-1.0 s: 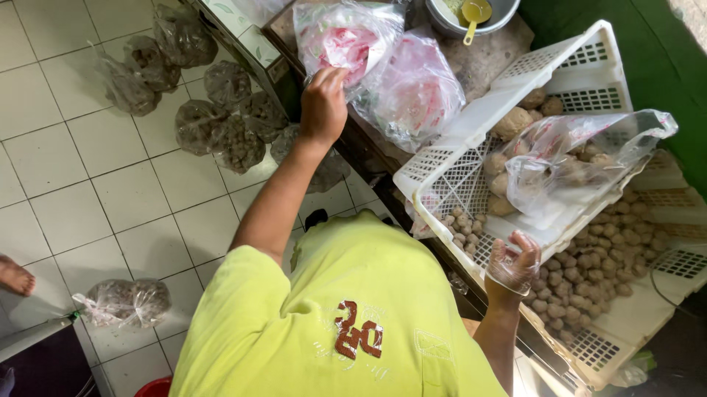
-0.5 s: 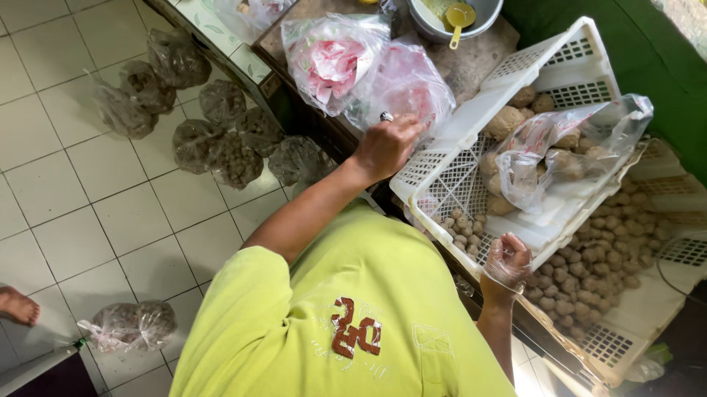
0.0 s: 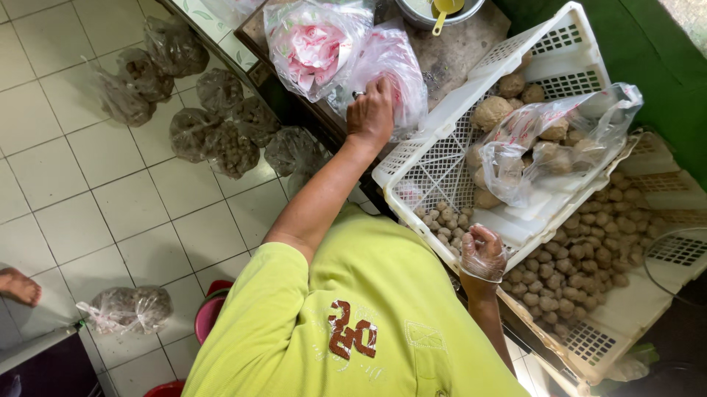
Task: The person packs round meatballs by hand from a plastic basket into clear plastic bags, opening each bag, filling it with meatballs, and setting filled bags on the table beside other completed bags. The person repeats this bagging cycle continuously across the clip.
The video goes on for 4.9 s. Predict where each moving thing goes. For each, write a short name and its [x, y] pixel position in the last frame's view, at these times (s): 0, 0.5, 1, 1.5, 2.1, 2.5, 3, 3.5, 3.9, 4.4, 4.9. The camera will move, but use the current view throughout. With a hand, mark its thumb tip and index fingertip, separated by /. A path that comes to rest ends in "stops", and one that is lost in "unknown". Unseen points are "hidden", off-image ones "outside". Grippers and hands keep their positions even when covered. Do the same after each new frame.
left hand: [387, 97]/[382, 83] [377, 96]/[372, 99] [372, 81]/[367, 83] [370, 52]/[374, 66] [384, 84]/[389, 67] [384, 78]/[380, 83] [387, 63]/[377, 72] [383, 68]/[386, 61] [399, 105]/[390, 103] [403, 104]/[391, 100] [391, 99]/[393, 97]
right hand: [465, 237]/[476, 229] [446, 165]/[454, 159] [393, 91]/[381, 78] [383, 118]/[389, 91] [397, 77]/[401, 72] [406, 66]/[408, 56] [398, 77]/[411, 54] [395, 75]/[406, 55] [405, 70]/[412, 59] [396, 97]/[399, 74] [396, 97]/[392, 87]

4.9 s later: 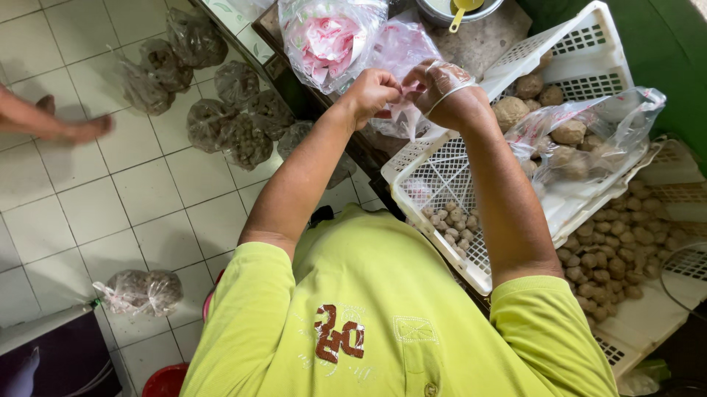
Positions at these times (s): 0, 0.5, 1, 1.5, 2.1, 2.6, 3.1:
left hand: [406, 96]/[407, 94] [400, 88]/[402, 84] [400, 94]/[415, 83] [411, 84]/[410, 75] [403, 85]/[394, 66] [418, 111]/[413, 82] [421, 98]/[411, 102]
right hand: [410, 94]/[407, 84] [415, 69]/[415, 62] [414, 71]/[416, 65] [410, 85]/[409, 77] [412, 74]/[414, 71] [411, 72]/[413, 72] [425, 59]/[427, 73]

